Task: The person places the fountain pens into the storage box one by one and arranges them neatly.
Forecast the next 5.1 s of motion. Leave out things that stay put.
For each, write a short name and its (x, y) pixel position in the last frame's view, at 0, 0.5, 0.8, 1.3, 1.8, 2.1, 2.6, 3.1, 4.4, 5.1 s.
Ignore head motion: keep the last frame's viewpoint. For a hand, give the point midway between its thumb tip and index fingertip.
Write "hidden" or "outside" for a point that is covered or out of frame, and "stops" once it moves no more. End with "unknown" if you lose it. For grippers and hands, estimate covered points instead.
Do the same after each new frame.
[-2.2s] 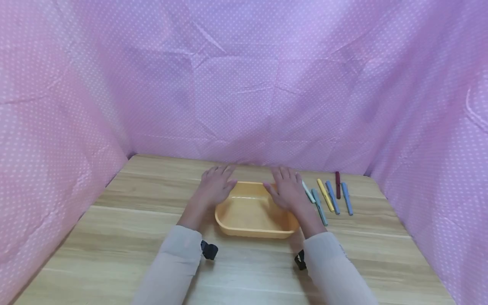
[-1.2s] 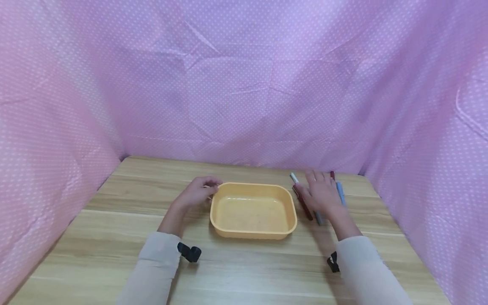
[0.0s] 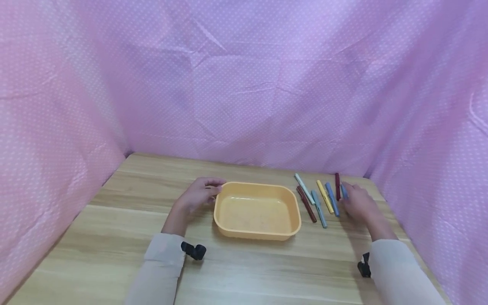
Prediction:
blue fountain pen: (346, 197) (347, 196) (346, 197) (347, 197) (348, 197) (350, 196) (357, 194) (359, 194) (332, 185) (311, 187)
right hand: (343, 192) (344, 195) (344, 195) (347, 199) (350, 199) (353, 197) (360, 190) (362, 191) (334, 183) (311, 184)

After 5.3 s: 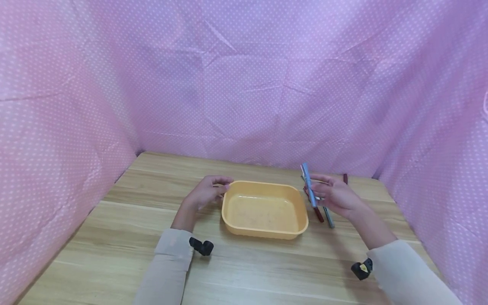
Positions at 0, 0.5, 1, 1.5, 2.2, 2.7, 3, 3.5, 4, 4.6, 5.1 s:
blue fountain pen: (309, 185) (289, 187) (274, 188) (262, 195) (247, 205) (243, 207) (239, 207) stops
right hand: (309, 183) (288, 184) (272, 185) (260, 192) (244, 202) (240, 206) (237, 204) (234, 204) (234, 206) (238, 205) (248, 197)

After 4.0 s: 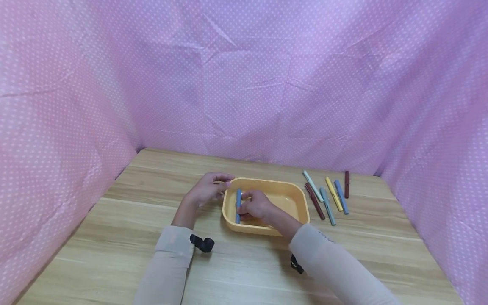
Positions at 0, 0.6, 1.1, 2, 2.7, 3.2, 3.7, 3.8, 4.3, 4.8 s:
right hand: (236, 207) (240, 206) (251, 197) (274, 179) (298, 177) (322, 175) (344, 178) (349, 179) (359, 190) (351, 190)

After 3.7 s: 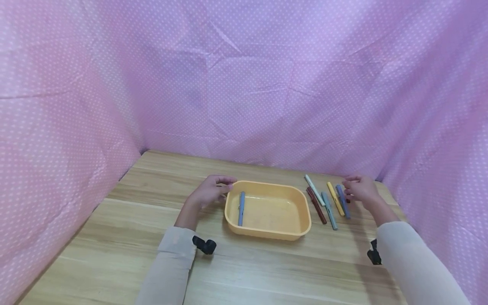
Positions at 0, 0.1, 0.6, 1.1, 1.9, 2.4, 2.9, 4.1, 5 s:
dark red fountain pen: (349, 188) (349, 188) (349, 188) (348, 188) (349, 188) (351, 188) (353, 185) (335, 185) (316, 185)
right hand: (346, 181) (350, 183) (360, 193) (352, 193) (352, 194) (356, 193) (355, 189) (339, 189) (318, 188)

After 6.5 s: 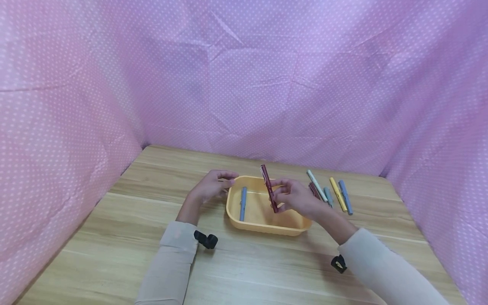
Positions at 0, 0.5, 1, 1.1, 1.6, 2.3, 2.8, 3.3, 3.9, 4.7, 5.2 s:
dark red fountain pen: (269, 189) (264, 196) (258, 202) (258, 204) (254, 206) (252, 206) (251, 207) stops
right hand: (270, 194) (265, 201) (259, 207) (257, 208) (254, 210) (253, 213) (251, 212) (247, 210) (253, 204) (284, 184) (312, 176)

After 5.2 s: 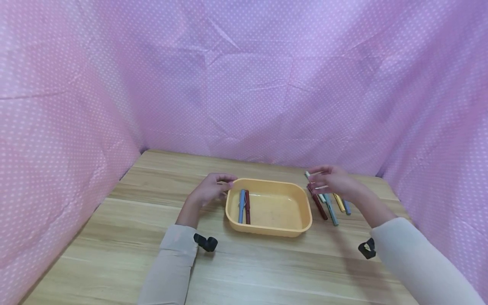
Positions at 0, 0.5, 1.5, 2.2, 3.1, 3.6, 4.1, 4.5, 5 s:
blue fountain pen: (346, 202) (346, 202) (346, 202) (341, 198) (350, 192) (338, 179) (320, 174) (303, 174) (286, 179)
right hand: (309, 177) (339, 182) (350, 196) (345, 200) (353, 191) (340, 178) (322, 173) (306, 174) (287, 180)

